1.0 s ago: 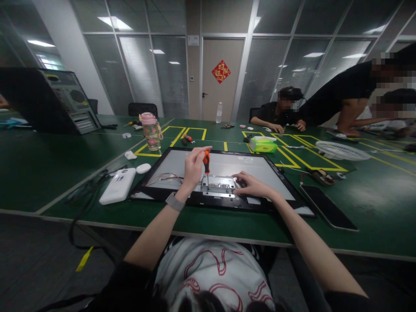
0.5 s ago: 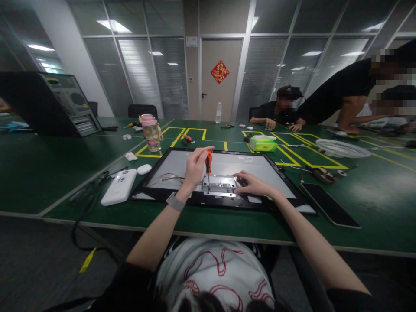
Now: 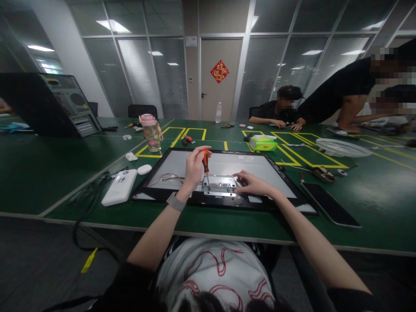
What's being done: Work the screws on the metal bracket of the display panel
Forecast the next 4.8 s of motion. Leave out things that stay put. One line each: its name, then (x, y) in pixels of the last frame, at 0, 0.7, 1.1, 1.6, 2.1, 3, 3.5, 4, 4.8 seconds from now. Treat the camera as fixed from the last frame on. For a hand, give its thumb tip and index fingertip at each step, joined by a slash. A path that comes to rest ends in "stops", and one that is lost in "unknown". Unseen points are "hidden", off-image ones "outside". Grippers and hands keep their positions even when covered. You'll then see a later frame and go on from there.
left hand: (203, 151)/(211, 148) (209, 152)/(214, 148) stops

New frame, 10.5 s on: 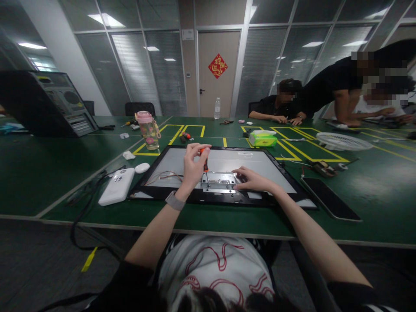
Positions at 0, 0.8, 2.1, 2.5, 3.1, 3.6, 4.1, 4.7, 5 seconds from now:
left hand: (207, 149)/(211, 147) (210, 151)/(210, 146) (207, 150)/(212, 146) (206, 150)/(211, 146) (204, 149)/(210, 146) (205, 149)/(211, 147) (208, 149)/(211, 146) (204, 148)/(210, 142) (214, 154)/(213, 144)

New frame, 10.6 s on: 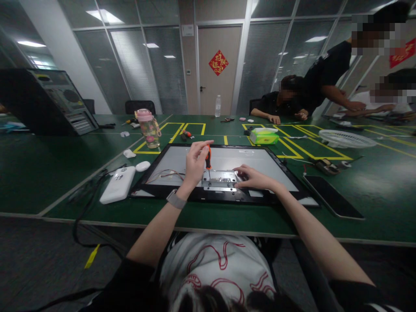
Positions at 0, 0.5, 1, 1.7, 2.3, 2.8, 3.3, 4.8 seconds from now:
orange and black screwdriver: (209, 164) (208, 164) (208, 164) (209, 165) (209, 165) (210, 165) (200, 158) (191, 155)
left hand: (207, 147)/(213, 144) (207, 147)/(213, 143) (206, 146)/(214, 144) (215, 152)/(215, 148) (212, 151)/(216, 142) (213, 151)/(217, 143) (198, 143)/(198, 134) (185, 140)/(184, 131)
right hand: (235, 186)/(231, 173) (235, 186)/(231, 173) (235, 187)/(231, 173) (235, 186)/(231, 173) (235, 186)/(231, 172) (235, 186)/(232, 172) (230, 172)/(228, 170) (209, 185)/(208, 187)

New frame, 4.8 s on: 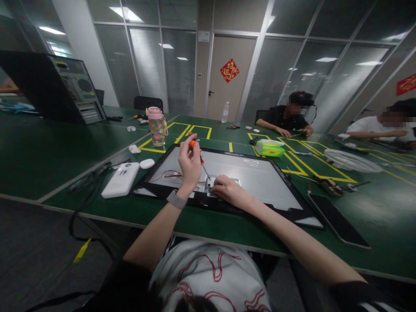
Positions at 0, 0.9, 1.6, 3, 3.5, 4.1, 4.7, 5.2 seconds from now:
orange and black screwdriver: (200, 159) (204, 162) (212, 166) (228, 173) (230, 175) stops
left hand: (197, 144)/(197, 135) (202, 146)/(202, 137) (216, 153)/(218, 146) (230, 164)/(232, 155) (233, 165)/(234, 156) (234, 165)/(236, 157) stops
right hand: (213, 191)/(211, 193) (214, 192)/(214, 195) (218, 191)/(218, 189) (237, 195)/(235, 179) (234, 195)/(233, 179) stops

